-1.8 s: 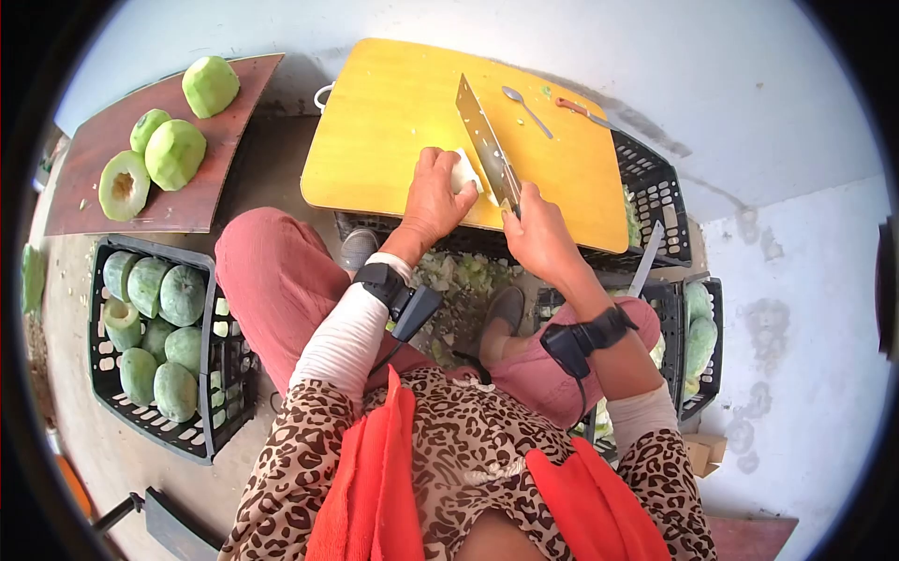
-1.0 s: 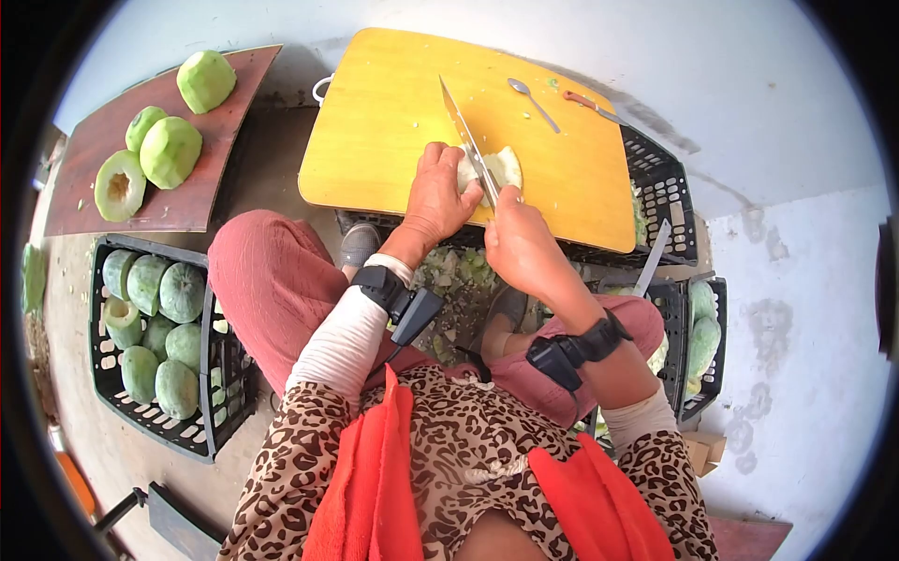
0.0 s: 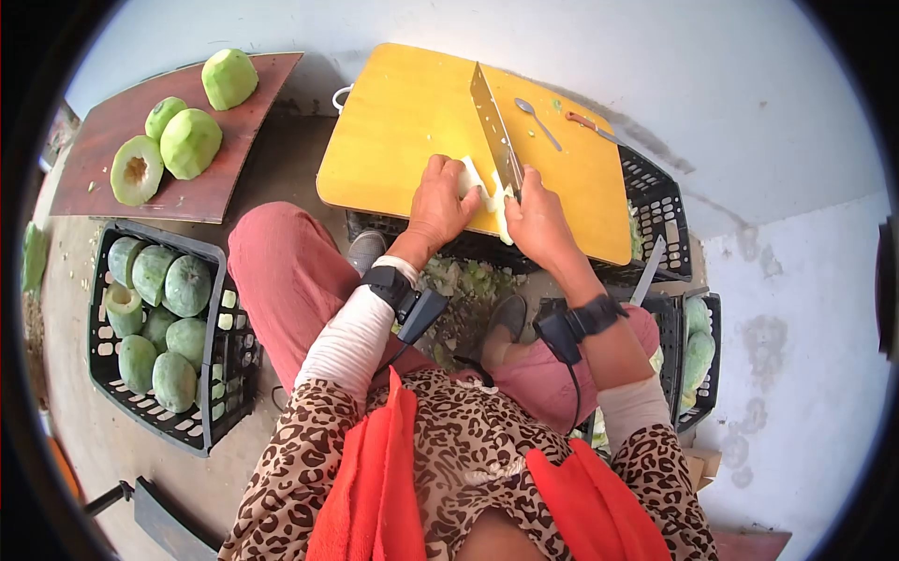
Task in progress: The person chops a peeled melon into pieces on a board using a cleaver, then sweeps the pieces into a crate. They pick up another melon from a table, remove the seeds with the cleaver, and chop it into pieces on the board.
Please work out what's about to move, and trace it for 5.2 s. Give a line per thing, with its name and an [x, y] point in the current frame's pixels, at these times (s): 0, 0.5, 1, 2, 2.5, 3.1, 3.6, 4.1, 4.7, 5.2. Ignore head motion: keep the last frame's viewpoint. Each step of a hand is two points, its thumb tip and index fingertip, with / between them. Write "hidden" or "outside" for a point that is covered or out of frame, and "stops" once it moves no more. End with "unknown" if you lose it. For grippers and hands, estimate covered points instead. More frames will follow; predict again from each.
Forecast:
steel cleaver with black handle: [499, 136] [492, 172] [478, 167] [489, 164] [489, 168] [471, 154] [487, 156] [484, 163] [466, 148] [485, 140]
right hand: [512, 200]/[525, 176] [518, 248]/[530, 215] [501, 241]/[512, 228] [514, 235]/[526, 201] [514, 240]/[526, 205] [490, 217]/[502, 205] [504, 216]/[516, 202] [509, 235]/[518, 215] [487, 211]/[499, 201] [494, 196]/[507, 180]

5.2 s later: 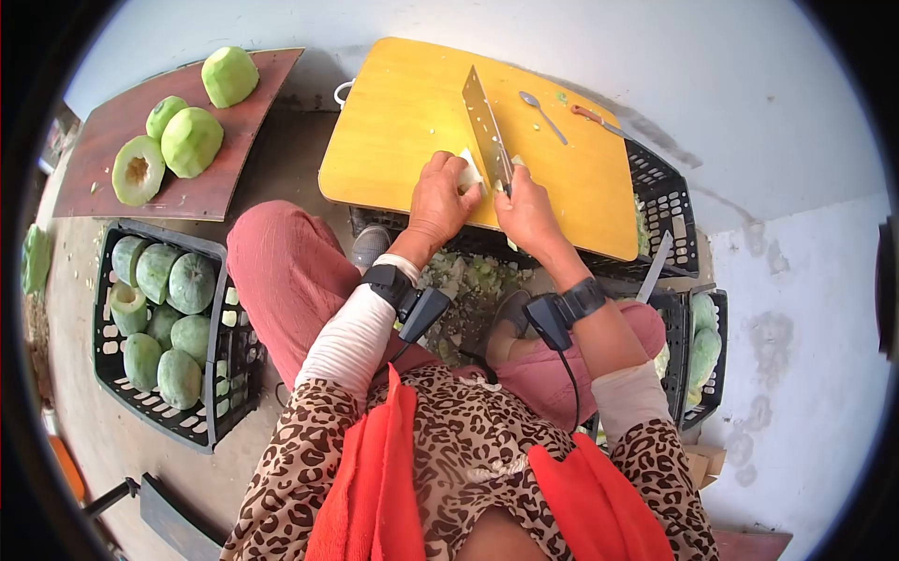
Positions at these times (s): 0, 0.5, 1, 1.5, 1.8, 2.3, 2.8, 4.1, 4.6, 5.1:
steel cleaver with black handle: [490, 135] [484, 158] [474, 159] [483, 133] [482, 144] [467, 153] [485, 135] [488, 141] [477, 162] [471, 140]
right hand: [500, 192]/[513, 175] [511, 233]/[521, 205] [497, 236]/[509, 215] [496, 189]/[507, 173] [508, 217]/[519, 195] [493, 227]/[503, 212] [496, 196]/[508, 181] [506, 210]/[518, 192] [501, 233]/[511, 212] [488, 201]/[501, 191]

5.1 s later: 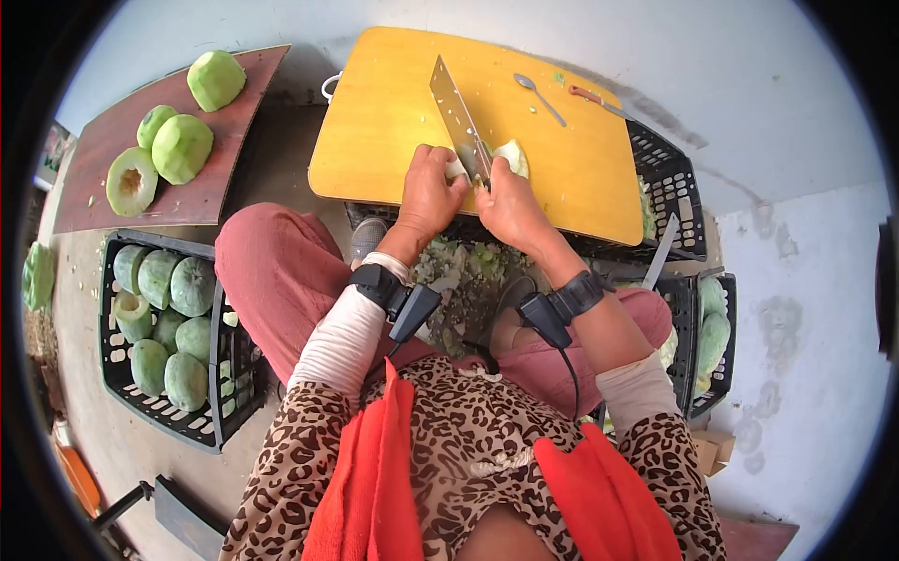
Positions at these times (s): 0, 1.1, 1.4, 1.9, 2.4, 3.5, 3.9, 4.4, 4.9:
steel cleaver with black handle: [462, 126] [454, 143] [454, 128] [463, 142] [461, 147] [457, 147] [448, 147] [454, 124] [453, 144]
right hand: [482, 189]/[496, 177] [483, 212]/[495, 199] [477, 190]/[488, 174] [495, 217]/[504, 190] [493, 218]/[501, 192] [488, 219]/[500, 199] [476, 226]/[486, 210] [475, 187]/[488, 174] [487, 211]/[498, 195]

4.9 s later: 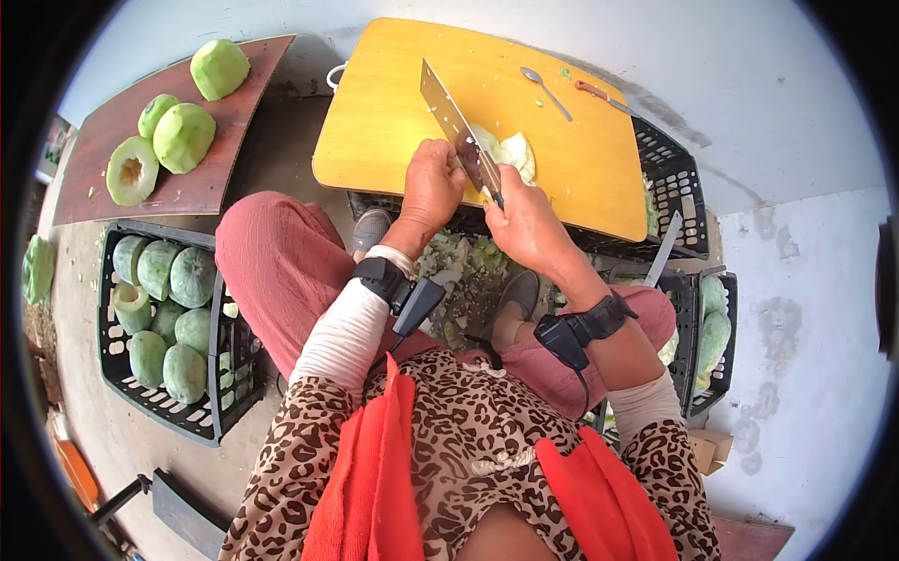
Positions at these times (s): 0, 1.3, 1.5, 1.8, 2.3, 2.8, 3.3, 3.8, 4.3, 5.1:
steel cleaver with black handle: [461, 133] [523, 123] [516, 125] [535, 108] [507, 92] [525, 76] [533, 90] [506, 86] hidden hidden
peeled melon piece, cut into slices: [457, 163] [481, 151] [480, 151] [492, 158] [496, 167] stops
handful of pale melon slices: hidden hidden hidden hidden [547, 118] [556, 106] [559, 125] [699, 222] hidden hidden
left hand: [453, 169]/[449, 158] [472, 149]/[456, 136] [481, 153]/[468, 144] [484, 134]/[468, 127] [521, 121]/[529, 113] [527, 96]/[543, 99] [529, 104]/[539, 111] [480, 58]/[489, 66] unknown
right hand: [494, 202]/[504, 186] [519, 167]/[526, 166] [516, 175]/[525, 171] [538, 181]/[553, 151] [536, 187]/[569, 140] [539, 114]/[589, 87] [554, 120]/[548, 106] [692, 217]/[693, 212] [577, 298]/[573, 279] [416, 322]/[414, 318]

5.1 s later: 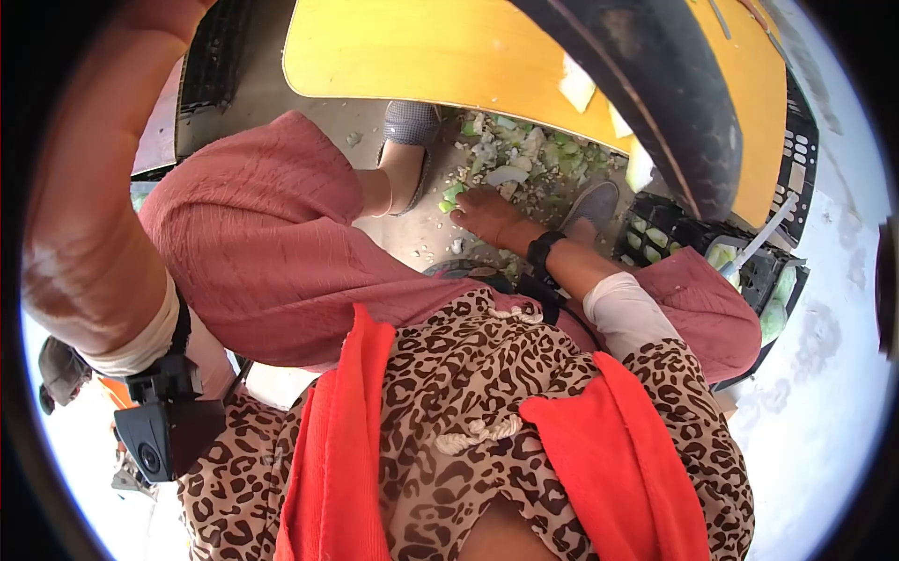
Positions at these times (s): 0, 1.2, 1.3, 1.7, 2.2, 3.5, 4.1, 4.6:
single pale melon slice: [506, 175] [506, 175] [506, 175] [499, 191] [487, 218] hidden hidden hidden
right hand: [461, 220]/[460, 215] [521, 179]/[511, 161] [520, 178]/[510, 162] [518, 193]/[510, 180] [508, 224]/[502, 212] [609, 162]/[657, 130] [710, 166]/[719, 151] [782, 331]/[794, 329]

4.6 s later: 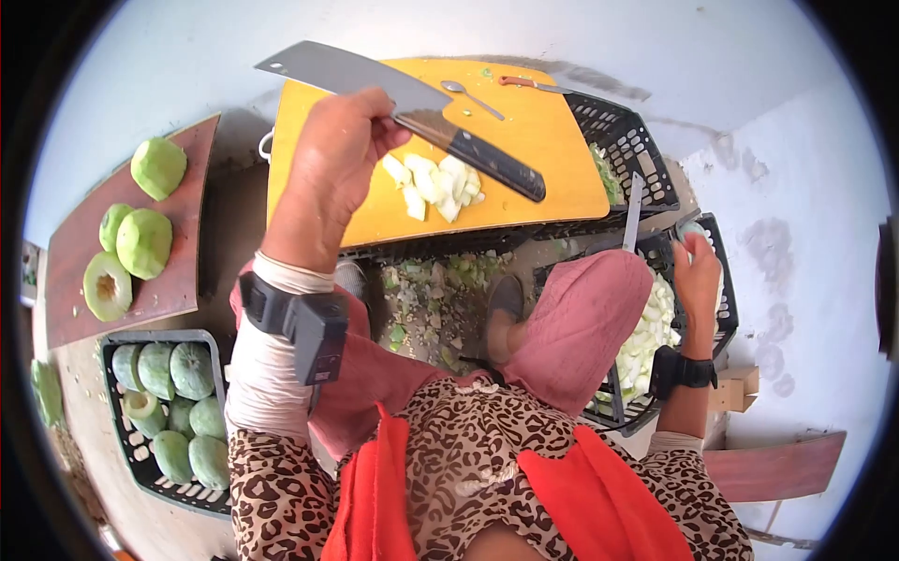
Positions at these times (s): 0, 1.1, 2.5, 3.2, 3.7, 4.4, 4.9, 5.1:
steel cleaver with black handle: [393, 101] [534, 208] [719, 285] [697, 319] [715, 327] [714, 239] [519, 240] [489, 215]
peeled melon piece, cut into slices: [435, 185] [438, 183] [721, 235] [651, 335] stops
left hand: [387, 97]/[393, 102] [433, 176]/[394, 152] [719, 276]/[732, 239] [674, 314]/[699, 293] [646, 323]/[656, 309] [688, 269]/[708, 254] [557, 159]/[570, 136] [485, 138]/[495, 113]
right hand: [674, 247]/[683, 237] [544, 268]/[543, 273] [687, 347]/[685, 332] [669, 369]/[668, 370] [689, 376]/[687, 367] [704, 316]/[692, 298] [530, 263]/[514, 263] [516, 262]/[501, 263]

